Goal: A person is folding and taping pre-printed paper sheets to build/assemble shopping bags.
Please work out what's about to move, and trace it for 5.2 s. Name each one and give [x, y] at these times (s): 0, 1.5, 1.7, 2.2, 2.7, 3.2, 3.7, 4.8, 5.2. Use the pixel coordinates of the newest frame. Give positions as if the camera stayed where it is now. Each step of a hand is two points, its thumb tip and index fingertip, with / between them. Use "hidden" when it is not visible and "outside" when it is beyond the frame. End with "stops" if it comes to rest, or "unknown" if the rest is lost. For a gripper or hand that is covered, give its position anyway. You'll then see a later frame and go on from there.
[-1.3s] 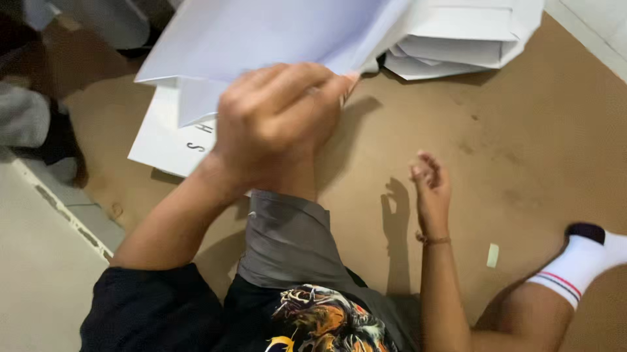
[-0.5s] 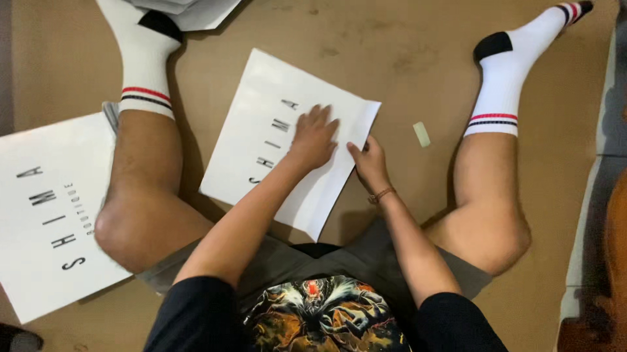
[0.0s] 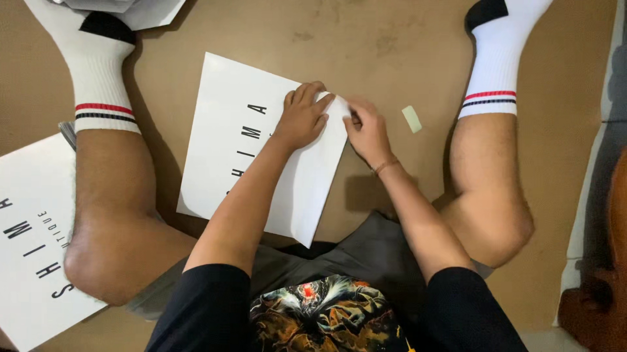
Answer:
white SHIMA paper bag: [263, 147] [255, 134] [254, 132] [252, 133] [278, 112] [290, 132] [264, 140] [249, 108] [243, 106]
small pale green creasing tool: [411, 118] hidden [347, 141] [364, 156] stops
left hand: [325, 117]/[332, 97] [330, 127]/[330, 87] [331, 125]/[330, 88] [331, 128]/[323, 108] [330, 234]/[333, 191] [242, 203]/[257, 193] [244, 231]/[238, 213] [314, 158]/[294, 152] [307, 148]/[304, 126]
right hand: [346, 113]/[349, 99] [348, 97]/[338, 96] [353, 141]/[350, 142] [332, 122]/[336, 122] [331, 241]/[348, 169] [353, 199]/[349, 186] [336, 212]/[326, 206] [319, 148]/[324, 150] [322, 158]/[328, 148]

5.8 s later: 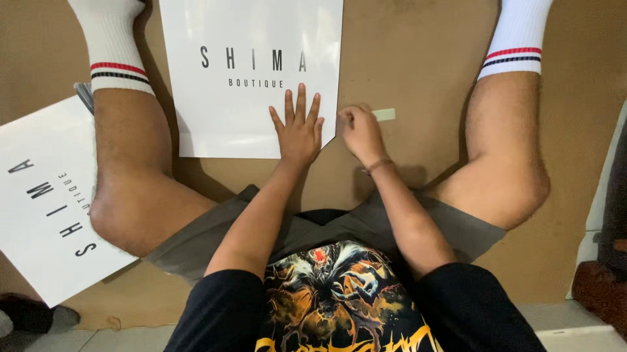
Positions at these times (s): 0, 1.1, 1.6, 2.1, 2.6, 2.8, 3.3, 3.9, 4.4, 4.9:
white SHIMA paper bag: [253, 73] [255, 71] [277, 72] [274, 74] [272, 75] [272, 76] [271, 78] [269, 68] [264, 56] [276, 54]
small pale green creasing tool: [384, 114] [335, 147] [334, 149] [333, 151] [333, 151] [333, 151] [326, 153] [373, 108] stops
left hand: [322, 118]/[319, 94] [237, 125]/[249, 100] [308, 142]/[324, 124] [322, 155]/[301, 92] [332, 146]/[301, 90] [326, 127]/[299, 89] [324, 129]/[299, 87] [310, 119]/[296, 97] [340, 163]/[308, 107] [330, 172]/[314, 114]
right hand: [345, 116]/[342, 117] [345, 148]/[331, 149] [331, 126]/[354, 86] [333, 149]/[333, 142] [324, 135]/[336, 131] [326, 132]/[338, 129] [326, 154]/[330, 157] [341, 137]/[333, 119] [359, 123]/[359, 105] [313, 189]/[342, 103]

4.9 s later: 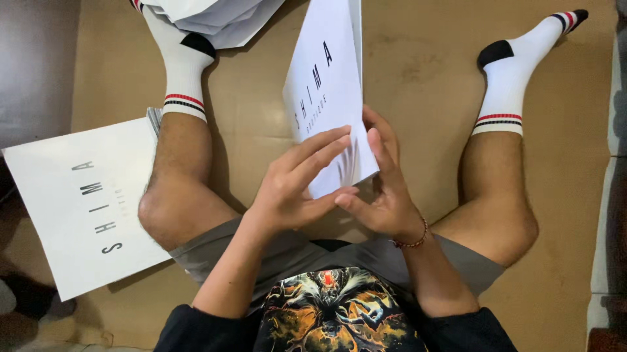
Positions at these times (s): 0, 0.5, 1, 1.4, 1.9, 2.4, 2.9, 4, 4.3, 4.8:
white SHIMA paper bag: [328, 98] [349, 93] [313, 98] [328, 115] [326, 101] [296, 123] [295, 120] [295, 123] [292, 122] [326, 112]
small pale green creasing tool: [386, 160] [386, 160] [386, 160] [386, 160] [386, 160] [386, 160] [386, 160] [337, 193] [331, 204] hidden
left hand: [354, 190]/[349, 141] [315, 179]/[335, 168] [282, 168]/[264, 169] [317, 177]/[317, 159] [338, 164]/[334, 130] [332, 158]/[310, 136] [347, 161]/[348, 142] [348, 162]/[345, 144] [307, 156]/[306, 138] [268, 167]/[273, 144]
right hand: [341, 199]/[372, 132] [406, 132]/[406, 159] [362, 165]/[360, 158] [356, 172]/[354, 159] [370, 136]/[377, 136] [346, 166]/[348, 166] [359, 176]/[360, 167] [345, 200]/[345, 202] [345, 209]/[334, 205] [393, 160]/[376, 141]

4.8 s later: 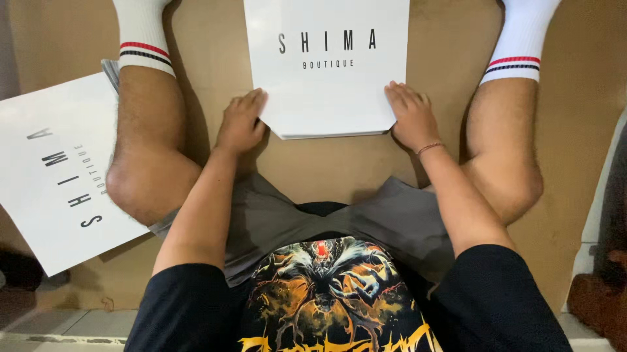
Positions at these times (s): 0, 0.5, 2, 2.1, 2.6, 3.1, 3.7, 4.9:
white SHIMA paper bag: [327, 57] [337, 62] [330, 66] [332, 70] [338, 66] [342, 76] [338, 68] [335, 59]
small pale green creasing tool: hidden hidden [416, 14] [401, 33] hidden hidden [451, 95] [451, 95]
left hand: [263, 125]/[266, 98] [294, 90]/[284, 72] [315, 92]/[305, 103] [315, 93]/[306, 103] [336, 103]/[309, 90] [306, 108]/[280, 60] [259, 106]/[268, 101] [318, 120]/[280, 90]
right hand: [405, 113]/[386, 91] [399, 86]/[400, 75] [417, 29]/[414, 24] [407, 47]/[402, 41] [324, 177]/[322, 180] [443, 72]/[449, 54] [390, 150]/[385, 113] [345, 120]/[365, 89]

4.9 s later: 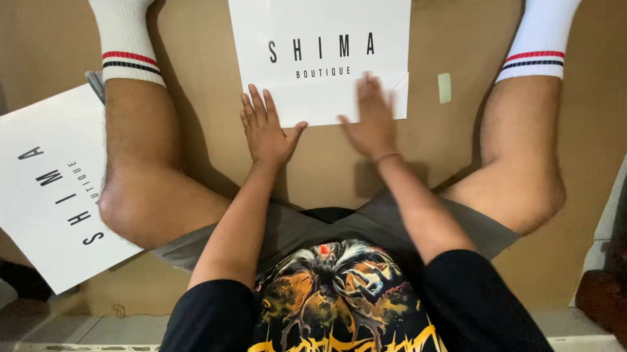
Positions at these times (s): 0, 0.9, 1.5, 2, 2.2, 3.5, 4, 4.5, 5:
white SHIMA paper bag: [321, 54] outside outside stops
white SHIMA paper bag: [54, 188] [54, 188] [54, 188] [52, 193] outside [282, 115] [281, 115] [280, 115] [270, 95]
small pale green creasing tool: [444, 88] [444, 88] [444, 88] [444, 88] [444, 88] [444, 88] [444, 88] [444, 88] [434, 77]
left hand: [307, 121]/[266, 90] [133, 68]/[103, 24] [46, 182]/outside [12, 207]/outside outside [344, 77]/[352, 59] [345, 73]/[356, 58] [351, 80]/[357, 62] [349, 72]/[360, 50]
right hand: [335, 118]/[354, 84] [384, 36]/outside [316, 126]/[325, 131] [314, 134]/[315, 129] [310, 134]/[311, 127] [365, 73]/[372, 60] [371, 88]/[359, 74] [372, 92]/[355, 75] [433, 79]/[445, 67]

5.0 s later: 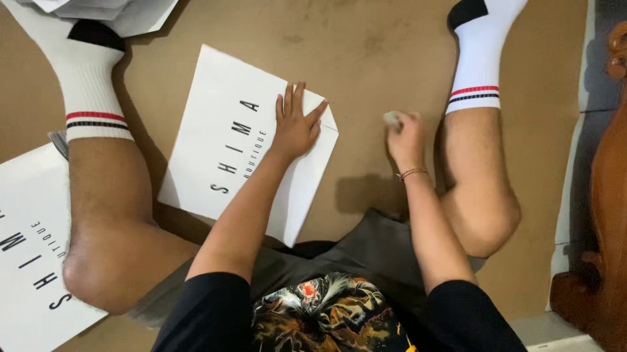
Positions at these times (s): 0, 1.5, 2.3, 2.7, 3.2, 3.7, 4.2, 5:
white SHIMA paper bag: [247, 145] [272, 104] [247, 145] [248, 151] [250, 154] [278, 153] [284, 144] [283, 119]
small pale green creasing tool: [392, 119] hidden [339, 161] [339, 161] [339, 161] [339, 161] [339, 161] hidden
left hand: [317, 121]/[325, 101] [301, 187]/[314, 133] [217, 220]/[208, 196] [215, 238]/[219, 216] [232, 242]/[227, 218] [250, 236]/[212, 181] [273, 225]/[263, 184] [304, 176]/[294, 135]
right hand: [391, 122]/[400, 111] [353, 164]/[363, 111] [361, 186]/[368, 181] [332, 214]/[313, 209] [300, 221]/[280, 199] [320, 206]/[298, 200] [322, 211]/[306, 184] [350, 141]/[342, 131]

